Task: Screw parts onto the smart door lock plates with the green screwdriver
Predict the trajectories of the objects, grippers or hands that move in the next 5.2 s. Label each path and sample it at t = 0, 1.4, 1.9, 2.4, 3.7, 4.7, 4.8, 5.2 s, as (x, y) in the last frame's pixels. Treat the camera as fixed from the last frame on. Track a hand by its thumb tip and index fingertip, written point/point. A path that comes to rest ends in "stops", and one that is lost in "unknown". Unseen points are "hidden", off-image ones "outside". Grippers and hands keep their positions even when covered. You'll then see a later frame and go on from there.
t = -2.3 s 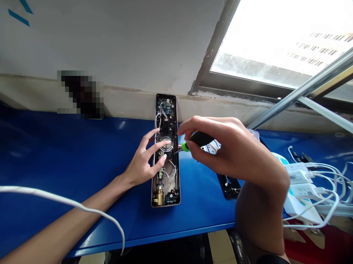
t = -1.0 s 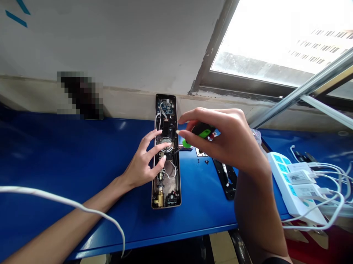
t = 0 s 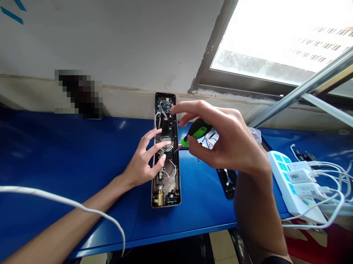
right hand: (190, 137)/(172, 113) (183, 136)/(172, 119) (188, 133)/(173, 116) (187, 135)/(170, 116) (191, 137)/(171, 115) (195, 132)/(184, 121) (192, 133)/(179, 123) (196, 130)/(184, 121)

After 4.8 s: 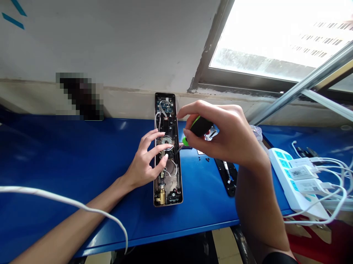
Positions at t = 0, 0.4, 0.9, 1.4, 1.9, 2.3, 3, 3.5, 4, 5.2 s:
green and black screwdriver: (192, 135) (195, 132) (192, 134) (200, 131) (199, 130) (211, 128) (241, 144) (244, 142) (245, 143) (238, 142)
left hand: (164, 155)/(172, 147) (164, 155)/(172, 147) (164, 155)/(171, 147) (166, 156)/(171, 149) (168, 155)/(170, 155) (170, 154)/(173, 153) (197, 148)/(193, 154) (196, 150)/(193, 155) stops
right hand: (192, 132)/(179, 122) (195, 128)/(184, 120) (193, 130)/(180, 122) (199, 126)/(191, 116) (198, 125)/(193, 111) (211, 122)/(205, 111) (236, 138)/(224, 125) (241, 138)/(229, 125) (240, 139)/(230, 125) (233, 139)/(223, 127)

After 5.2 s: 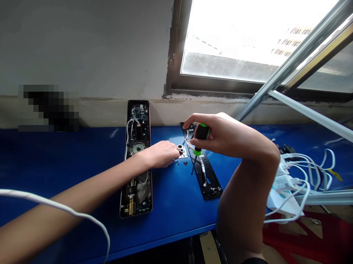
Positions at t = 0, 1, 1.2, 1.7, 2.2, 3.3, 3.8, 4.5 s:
green and black screwdriver: (199, 145) (199, 145) (198, 146) (187, 142) (163, 133) (157, 160) (158, 165) (160, 171)
open smart door lock housing: (137, 157) (137, 157) (137, 157) (137, 157) (137, 157) (136, 161) (135, 167) (138, 174)
left hand: (171, 157)/(170, 161) (176, 159)/(173, 163) (175, 159)/(173, 163) (165, 157)/(163, 162) (134, 155)/(142, 148) (125, 157)/(128, 142) (125, 156)/(126, 146) (127, 161)/(128, 151)
right hand: (194, 143)/(186, 131) (193, 142)/(185, 131) (193, 142)/(185, 131) (184, 139)/(177, 128) (160, 132)/(158, 125) (157, 161)/(158, 160) (158, 164)/(161, 167) (158, 167)/(163, 173)

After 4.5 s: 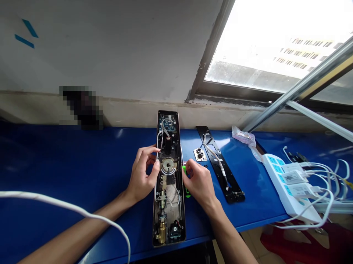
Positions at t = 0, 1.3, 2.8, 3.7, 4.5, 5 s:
thin white lock wire: (158, 147) hidden (157, 151) (155, 148) (149, 163) (148, 162)
left hand: (158, 162)/(159, 152) (162, 160)/(166, 149) (158, 130)/(159, 121) (158, 141)/(157, 151) (161, 149)/(154, 152) (157, 145)/(150, 146)
right hand: (183, 168)/(189, 174) (194, 157)/(195, 163) (161, 132)/(160, 137) (162, 129)/(159, 131) (162, 134)/(161, 136) (163, 132)/(163, 134)

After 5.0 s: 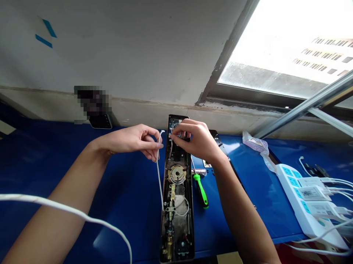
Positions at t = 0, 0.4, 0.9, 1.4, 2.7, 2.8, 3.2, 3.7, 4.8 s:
thin white lock wire: (158, 167) (161, 173) (161, 177) stops
left hand: (168, 151)/(160, 150) (166, 146)/(157, 151) (167, 136)/(163, 135) (169, 137)/(165, 135) (169, 133)/(169, 121) (170, 134)/(170, 121) (171, 136)/(172, 120) (173, 137)/(175, 125) (177, 140)/(179, 133)
right hand: (173, 136)/(173, 138) (179, 135)/(178, 138) (186, 138)/(183, 138) (172, 141)/(168, 141) (180, 132)/(171, 131) (183, 133)/(176, 133) (178, 141)/(175, 141) (177, 142)/(181, 144) (189, 152)/(195, 148)

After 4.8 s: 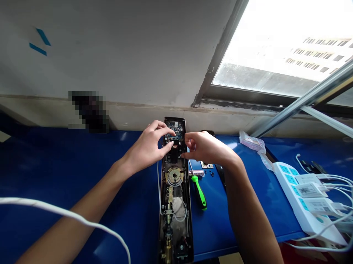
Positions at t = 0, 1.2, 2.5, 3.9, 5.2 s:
left hand: (173, 143)/(175, 135) (173, 155)/(180, 135) stops
right hand: (186, 154)/(191, 150) (186, 150)/(181, 145) (184, 149)/(193, 162) (183, 151)/(193, 164) (188, 150)/(187, 150)

